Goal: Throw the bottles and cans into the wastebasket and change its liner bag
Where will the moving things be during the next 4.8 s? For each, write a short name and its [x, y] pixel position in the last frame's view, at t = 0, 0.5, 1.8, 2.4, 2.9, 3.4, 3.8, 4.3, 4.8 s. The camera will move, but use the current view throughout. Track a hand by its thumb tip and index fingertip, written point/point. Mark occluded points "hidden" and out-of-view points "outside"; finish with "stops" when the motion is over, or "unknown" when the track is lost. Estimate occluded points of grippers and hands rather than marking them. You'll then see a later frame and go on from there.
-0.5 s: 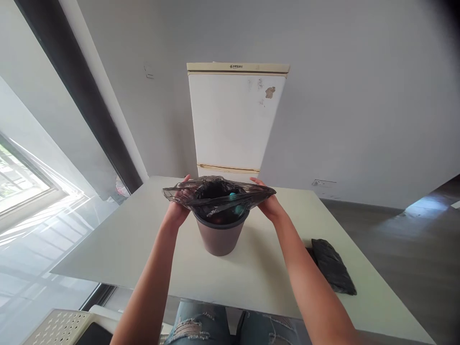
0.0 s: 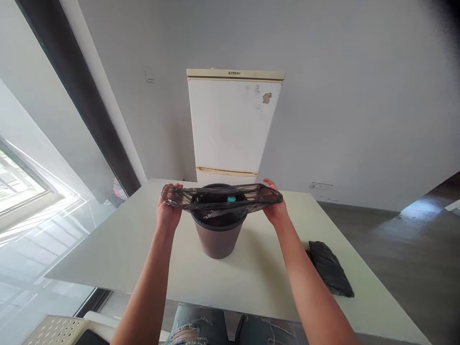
left hand: [173, 191]/[172, 186] [184, 194]/[192, 186] [223, 194]/[227, 192] [217, 189]/[223, 193] [220, 184]/[212, 198] [218, 187]/[216, 199] [215, 190]/[215, 186] [214, 188]/[216, 188] [225, 192]/[228, 190]
right hand: [267, 188]/[263, 182] [258, 196]/[247, 186] [215, 193]/[224, 181] [232, 194]/[229, 190] [227, 192]/[223, 189] [225, 198]/[225, 195] [226, 191]/[225, 198] [238, 180]/[237, 184] [219, 194]/[220, 195]

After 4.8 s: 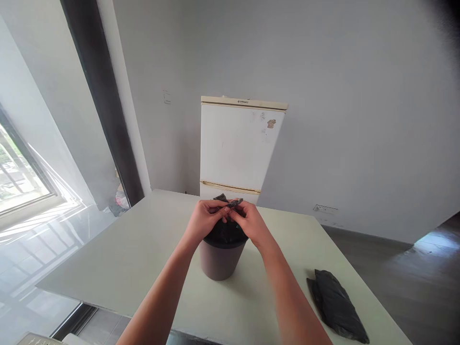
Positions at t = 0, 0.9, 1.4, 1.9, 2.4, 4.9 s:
empty black liner bag: [337, 305] [337, 305] [337, 305] [337, 305] [337, 305] [259, 301]
left hand: [231, 208]/[233, 207] [226, 207]/[218, 220] [213, 203]/[216, 200] [208, 200]/[210, 194] [226, 207]/[227, 198] [247, 299]/[249, 300]
right hand: [225, 210]/[225, 210] [227, 218]/[226, 215] [234, 214]/[236, 225] [239, 216]/[238, 224] [224, 213]/[221, 220] unknown

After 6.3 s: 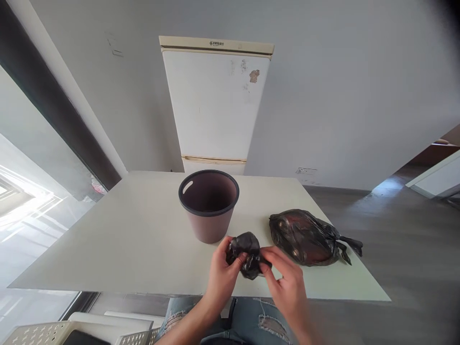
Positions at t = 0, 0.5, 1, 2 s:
empty black liner bag: [247, 254] [238, 242] [235, 259] [278, 303]
left hand: [244, 250]/[239, 252] [204, 238]/[208, 237] [201, 254]/[206, 247] [231, 292]/[227, 307]
right hand: [258, 261]/[257, 252] [285, 236]/[281, 234] [307, 241]/[300, 234] [307, 257]/[309, 260]

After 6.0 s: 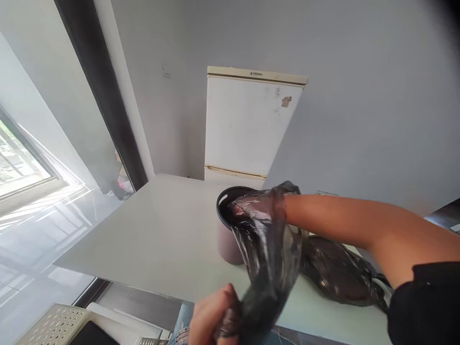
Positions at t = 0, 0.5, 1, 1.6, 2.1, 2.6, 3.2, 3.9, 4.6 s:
mauve plastic wastebasket: [231, 230] [231, 230] [231, 230] [240, 234] [241, 234] [241, 230] [241, 230] [243, 226] [304, 204]
empty black liner bag: hidden hidden [225, 231] [246, 218] [249, 221] [246, 222] [241, 225] [243, 220] [303, 195]

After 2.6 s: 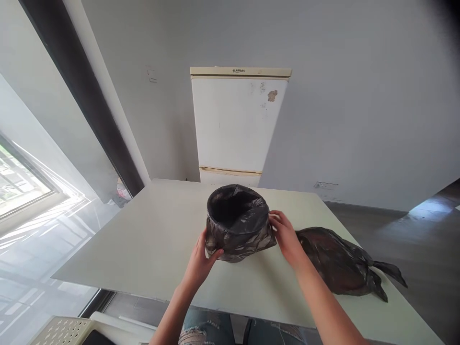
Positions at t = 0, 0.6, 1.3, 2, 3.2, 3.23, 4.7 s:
mauve plastic wastebasket: [234, 230] [235, 230] [235, 226] [297, 198] [313, 198] stops
black trash bag with bottles and cans: [336, 262] [336, 262] [336, 262] [336, 262] [327, 258] [323, 258] [235, 234]
empty black liner bag: [239, 221] [236, 225] [235, 220] [296, 189] [311, 194] stops
left hand: [219, 247]/[209, 229] [223, 254]/[212, 226] [218, 257]/[209, 228] [215, 250]/[218, 247] [217, 250]/[220, 250] [217, 250]/[220, 250] [222, 225]/[229, 224]
right hand: [272, 216]/[270, 216] [264, 248]/[255, 246] [243, 228]/[241, 226] [302, 188]/[303, 186] [347, 247]/[340, 248] [347, 247]/[340, 248] [261, 228]/[253, 226]

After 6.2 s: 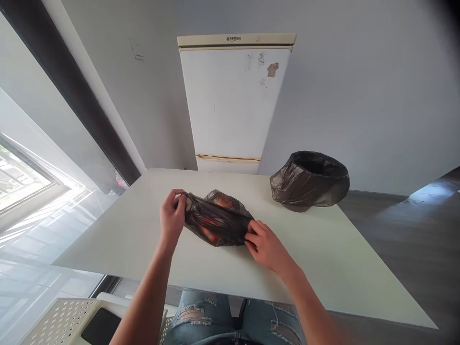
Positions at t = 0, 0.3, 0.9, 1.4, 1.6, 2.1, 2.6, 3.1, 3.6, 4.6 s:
black trash bag with bottles and cans: [218, 218] [215, 225] [214, 224] [222, 231] [223, 234] [223, 236] [220, 227] stops
clear plastic bottle with teal cap: hidden hidden hidden hidden hidden hidden [228, 222] [228, 222] [228, 225] [233, 232]
left hand: [184, 196]/[187, 198] [175, 197]/[176, 198] [170, 217]/[176, 210] [201, 253]/[212, 245] [213, 254]/[218, 253] [200, 237]/[197, 239] [204, 233]/[202, 222] [209, 246]/[208, 229] [208, 243]/[205, 224] [232, 269]/[225, 239]
right hand: [250, 239]/[249, 246] [260, 256]/[250, 261] [244, 242]/[230, 228] [241, 257]/[229, 250] [250, 253]/[243, 242] [240, 232]/[236, 221] [243, 227]/[239, 225] [241, 232]/[238, 224] [238, 233]/[236, 224] [264, 248]/[270, 238]

